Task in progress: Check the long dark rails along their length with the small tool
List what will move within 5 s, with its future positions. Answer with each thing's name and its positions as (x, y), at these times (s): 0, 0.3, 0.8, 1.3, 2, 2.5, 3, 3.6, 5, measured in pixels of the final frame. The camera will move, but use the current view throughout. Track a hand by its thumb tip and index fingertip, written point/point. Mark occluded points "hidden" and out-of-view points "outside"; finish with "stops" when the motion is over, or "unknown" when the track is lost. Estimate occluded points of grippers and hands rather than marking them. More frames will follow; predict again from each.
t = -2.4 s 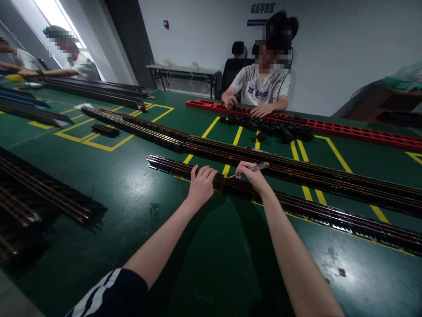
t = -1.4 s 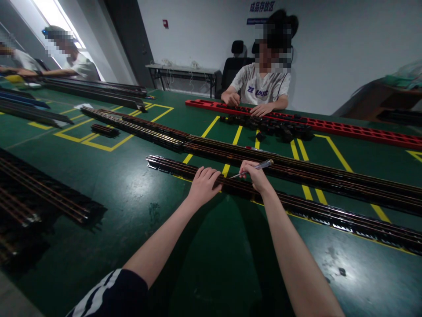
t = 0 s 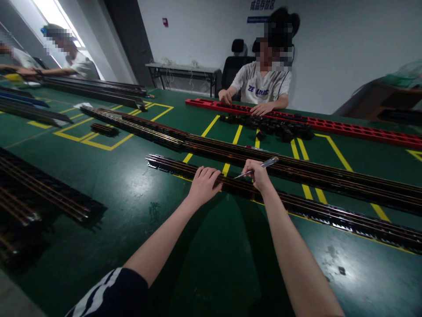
small silver pen-like tool: (260, 166) (260, 167) (261, 165) (266, 172) (271, 174) (271, 174) (270, 175) (276, 170) (275, 171)
long dark rail with copper strips: (280, 201) (280, 200) (292, 203) (309, 209) (317, 212) stops
left hand: (220, 182)/(221, 174) (220, 182)/(221, 174) (221, 183)/(222, 173) (234, 188)/(231, 176) (236, 186)/(234, 178) (235, 185)/(234, 179) (236, 184)/(234, 179) (236, 184)/(233, 177) (235, 183)/(241, 179)
right hand: (248, 168)/(246, 173) (248, 168)/(247, 173) (246, 167)/(246, 173) (249, 170)/(247, 174) (253, 175)/(254, 178) (252, 176)/(255, 179) (252, 174)/(255, 179) (259, 172)/(262, 177) (259, 173)/(260, 177)

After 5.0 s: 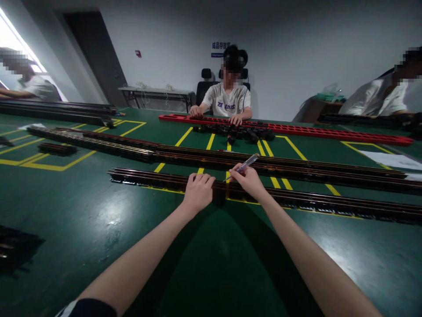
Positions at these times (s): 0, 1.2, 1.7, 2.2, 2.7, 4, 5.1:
long dark rail with copper strips: (285, 198) (273, 196) (272, 195) (271, 196) (271, 196) (263, 194) (259, 194)

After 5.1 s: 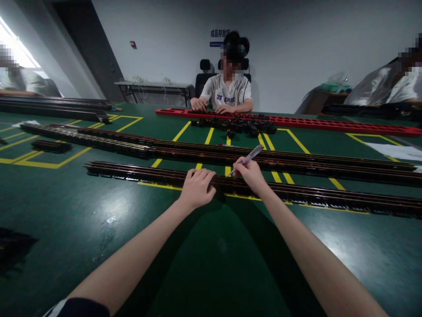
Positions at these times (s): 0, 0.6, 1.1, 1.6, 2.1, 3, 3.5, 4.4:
long dark rail with copper strips: (259, 189) (259, 189) (258, 189) (258, 189) (258, 189) (256, 190) (254, 189) (247, 188)

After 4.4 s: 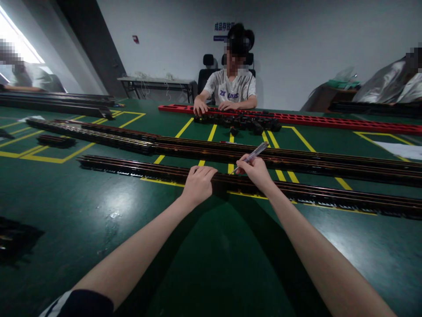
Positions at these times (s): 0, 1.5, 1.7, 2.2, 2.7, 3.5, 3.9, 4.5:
long dark rail with copper strips: (251, 186) (248, 185) (248, 185) (248, 185) (248, 185) (241, 185) stops
left hand: (208, 179)/(219, 172) (221, 182)/(218, 173) (222, 183)/(218, 173) (221, 181)/(218, 172) (218, 180)/(219, 172) (209, 178)/(219, 171) (209, 178)/(218, 172) (221, 180)/(220, 172)

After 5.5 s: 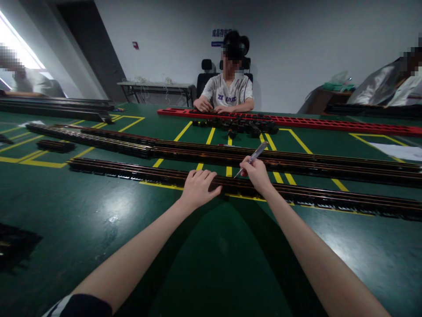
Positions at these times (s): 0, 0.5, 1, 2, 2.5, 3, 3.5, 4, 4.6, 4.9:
long dark rail with copper strips: (237, 187) (237, 186) (237, 186) (229, 186) (222, 184) stops
left hand: (221, 185)/(216, 176) (221, 185)/(215, 176) (219, 184)/(215, 176) (211, 181)/(216, 175) (206, 180)/(216, 175) (206, 181)/(217, 175) (211, 183)/(217, 175) (213, 184)/(217, 175) (220, 185)/(217, 175) (220, 185)/(216, 175)

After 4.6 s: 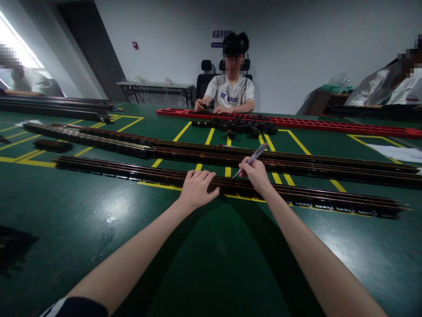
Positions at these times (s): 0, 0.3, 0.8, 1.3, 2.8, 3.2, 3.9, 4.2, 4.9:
long dark rail with copper strips: (221, 185) (221, 185) (220, 185) (221, 185) (209, 183) (205, 182) stops
left hand: (219, 186)/(216, 175) (219, 186)/(215, 176) (218, 185)/(215, 176) (218, 185)/(215, 177) (208, 180)/(215, 176) (206, 181)/(215, 175) (212, 183)/(218, 175) (219, 186)/(217, 175) (217, 183)/(215, 176)

